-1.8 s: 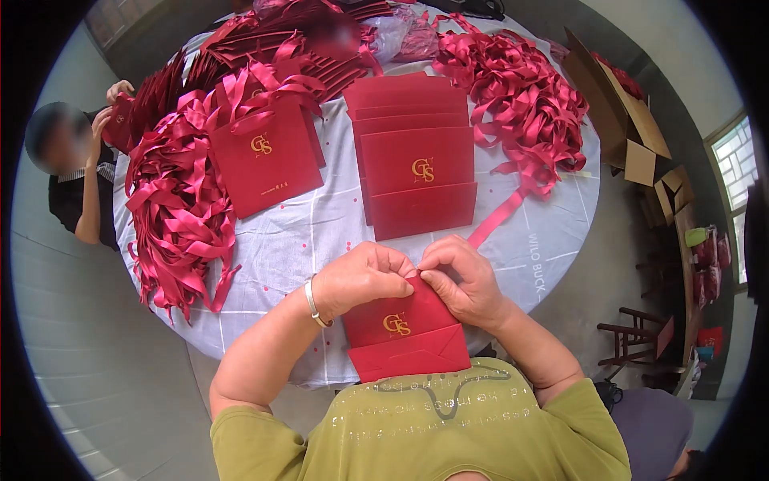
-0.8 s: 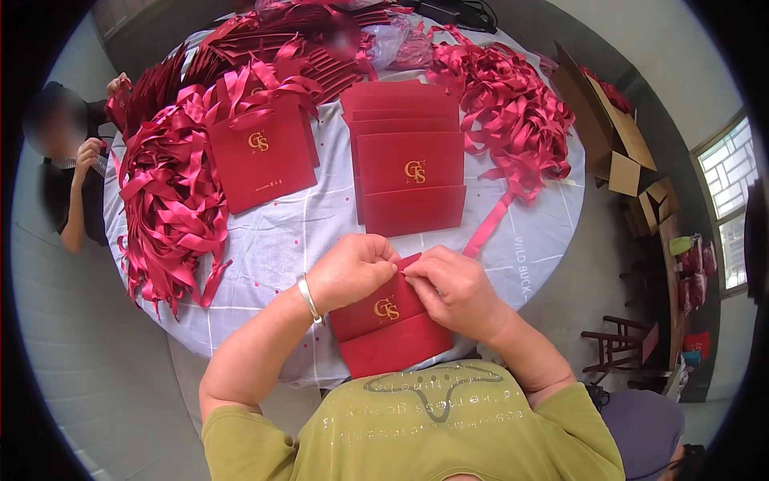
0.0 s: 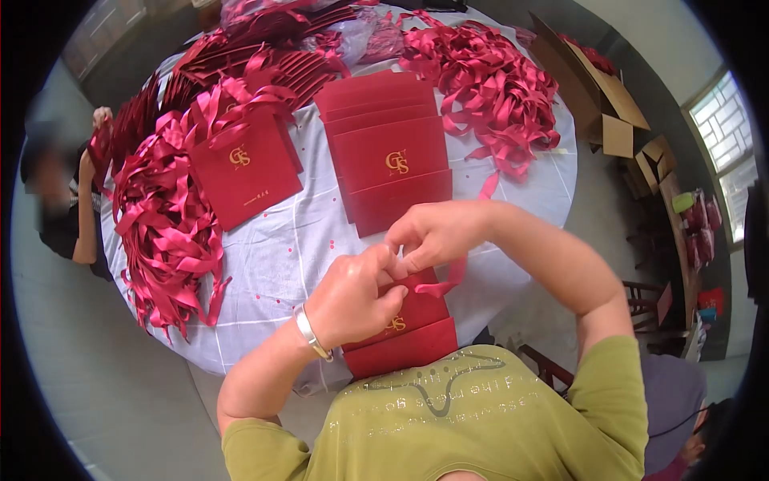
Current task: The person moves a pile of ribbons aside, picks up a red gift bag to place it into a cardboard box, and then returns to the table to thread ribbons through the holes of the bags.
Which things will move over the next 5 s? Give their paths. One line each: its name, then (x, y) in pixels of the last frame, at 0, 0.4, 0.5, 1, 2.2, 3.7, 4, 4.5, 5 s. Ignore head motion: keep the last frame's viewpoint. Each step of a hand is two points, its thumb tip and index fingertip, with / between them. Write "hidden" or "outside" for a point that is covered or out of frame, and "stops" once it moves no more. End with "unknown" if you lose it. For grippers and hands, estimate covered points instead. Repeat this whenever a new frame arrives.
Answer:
red gift bag with gold logo: (399, 325) (404, 329) (405, 328) (404, 323) (424, 328) (404, 338) stops
pink satin ribbon: (454, 277) (462, 282) (462, 282) (456, 273) (442, 290) (436, 290) (442, 282) (459, 297) (484, 294)
left hand: (400, 289)/(392, 274) (405, 298)/(398, 283) (405, 299)/(398, 283) (403, 290)/(397, 274) (420, 294)/(422, 280) (420, 293)/(426, 284) (409, 288)/(405, 279) (415, 288)/(414, 283) (412, 283)/(411, 280)
right hand: (408, 269)/(399, 267) (412, 283)/(401, 282) (407, 272)/(398, 270) (443, 232)/(438, 213) (399, 278)/(418, 274) (398, 242)/(398, 231) (435, 310)/(432, 268) (475, 305)/(471, 283) (523, 308)/(518, 303)

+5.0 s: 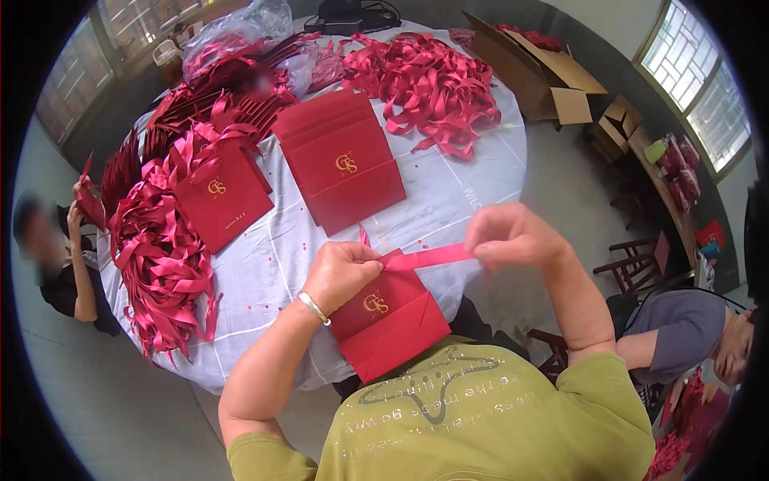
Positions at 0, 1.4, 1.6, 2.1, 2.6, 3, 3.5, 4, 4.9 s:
red gift bag with gold logo: (382, 315) (390, 322) (391, 318) (383, 275) (386, 268) (392, 268) (392, 266) (388, 265) (381, 269)
pink satin ribbon: (442, 255) (377, 252) (373, 246) (360, 230) (364, 227) (366, 228) (366, 220) stops
left hand: (378, 263)/(378, 263) (383, 270)/(377, 259) (371, 269)/(370, 253) (334, 252)/(345, 240) (348, 255)/(358, 259) (355, 252)/(362, 254) (360, 254)/(359, 254) (364, 254)/(360, 251) (354, 258)/(361, 252)
right hand: (477, 253)/(471, 250) (392, 262)/(386, 251) (387, 268)/(383, 257) (384, 229)/(376, 220) (387, 230)/(379, 218) (390, 230)/(381, 218) (390, 216)/(380, 203) (380, 238)/(365, 222) (374, 250)/(369, 244)

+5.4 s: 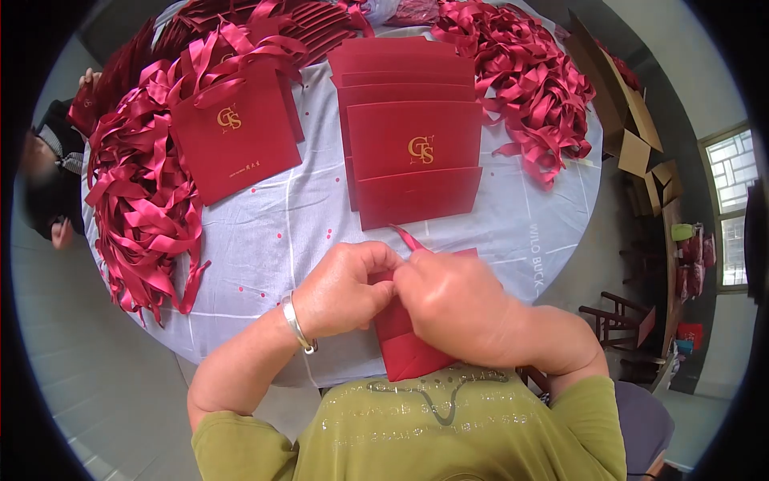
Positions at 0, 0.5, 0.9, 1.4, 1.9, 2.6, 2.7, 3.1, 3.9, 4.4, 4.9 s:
red gift bag with gold logo: (423, 315) (441, 317) (446, 319) (453, 329) (456, 334) (464, 333) (467, 333) (462, 332) (456, 335) (448, 337) (450, 341)
pink satin ribbon: (415, 245) (464, 295) (469, 320) (468, 345) (473, 347) (478, 348) (478, 351) (469, 353) (456, 330) stops
left hand: (396, 287)/(402, 279) (410, 295)/(413, 285) (418, 307)/(423, 294) (416, 320)/(426, 309) (418, 322)/(429, 309) (420, 323)/(429, 309) (421, 325)/(431, 311) (416, 319)/(419, 307) (418, 321)/(414, 312) (414, 313)/(413, 301) (421, 314)/(421, 307)
right hand: (413, 287)/(414, 285) (470, 246)/(466, 244) (464, 238)/(462, 244) (426, 248)/(440, 262) (450, 266)/(450, 255) (451, 318)/(435, 317) (448, 322)/(435, 324) (436, 311)/(438, 311) (446, 257)/(450, 255) (437, 239)/(437, 231) (444, 228)/(441, 229)

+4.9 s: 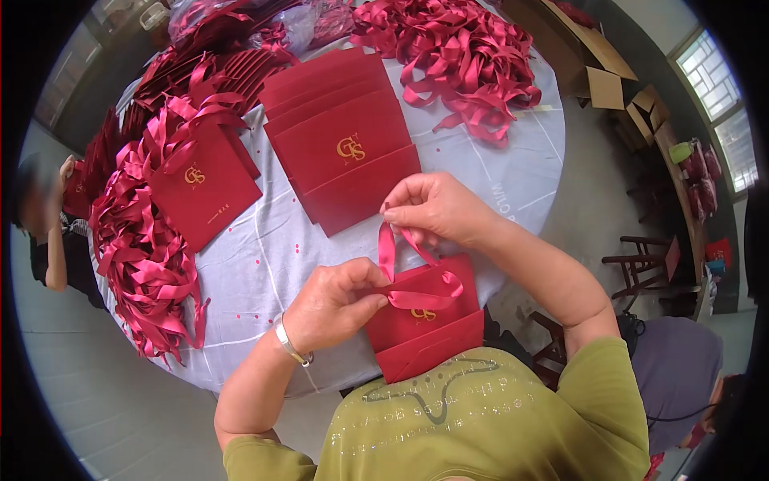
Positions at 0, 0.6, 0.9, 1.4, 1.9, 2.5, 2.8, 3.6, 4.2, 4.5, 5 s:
red gift bag with gold logo: (424, 319) (430, 313) (434, 315) (436, 312) (433, 317) (424, 313) (421, 312) (425, 318) (359, 324) (373, 311) (379, 302)
pink satin ribbon: (422, 301) (420, 278) (423, 276) (428, 269) (428, 267) (423, 261) (410, 273) (406, 266) (331, 243) (340, 229) (352, 217)
left hand: (387, 298)/(384, 292) (384, 297)/(384, 282) (400, 289)/(405, 255) (414, 279)/(417, 256) (432, 276)/(423, 267) (419, 273)/(417, 260) (356, 256)/(351, 253) (366, 269)/(353, 270) (274, 288)/(275, 273) (331, 302)/(314, 280) (354, 278)/(343, 250)
right hand: (387, 212)/(388, 214) (397, 186)/(399, 185) (408, 182)/(406, 178) (447, 213)/(443, 208) (426, 247)/(440, 251) (421, 223)/(434, 228) (420, 218)/(433, 218) (465, 286)/(466, 281) (356, 343)/(363, 316) (437, 233)/(446, 219) (462, 134)/(472, 129)

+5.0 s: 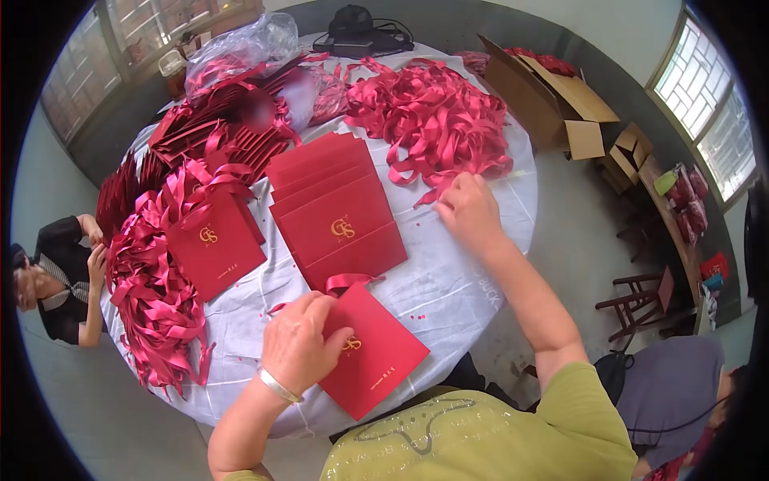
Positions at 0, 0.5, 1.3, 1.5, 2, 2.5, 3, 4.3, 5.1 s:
pink satin ribbon: (437, 192) (370, 305) (387, 320) (401, 314) (416, 337) (421, 334) (412, 342) (410, 345) (401, 285)
left hand: (343, 331)/(334, 309) (352, 306)/(371, 306) (340, 318)/(346, 309) (313, 306)/(314, 298) (340, 324)/(339, 298) (345, 319)/(352, 300) (357, 328)/(364, 326) (359, 330)/(354, 332) (359, 333)/(355, 319)
right hand: (436, 210)/(445, 205) (382, 330)/(369, 325) (343, 292)/(340, 288) (383, 285)/(384, 277) (377, 322)/(366, 312) (383, 298)/(372, 291) (376, 312)/(366, 302) (380, 320)/(369, 307) (377, 334)/(370, 327)

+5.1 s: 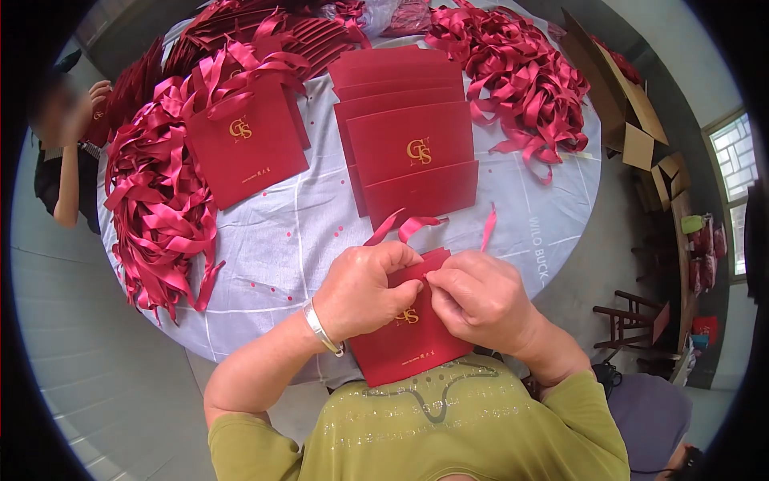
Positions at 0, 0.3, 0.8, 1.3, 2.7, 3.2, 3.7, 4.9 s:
red gift bag with gold logo: (410, 320) (408, 323) (416, 335) (426, 346) (433, 364) (439, 365) (432, 363) (421, 371)
pink satin ribbon: (411, 226) (411, 228) (391, 238) (403, 249) (435, 272) (436, 274) (399, 276) (385, 275)
pink satin ribbon: (487, 238) (485, 243) (484, 315) (490, 327) (474, 299) (472, 304) stops
left hand: (414, 281)/(412, 263) (408, 280)/(415, 268) (430, 297)/(419, 287) (434, 314)/(417, 300) (442, 317)/(438, 303) stops
right hand: (442, 288)/(440, 280) (433, 289)/(437, 285) (438, 270)/(430, 265) (438, 303)/(426, 294) (494, 235)/(496, 230) (428, 236)/(451, 237) (423, 229)/(437, 234) (428, 228)/(438, 225)

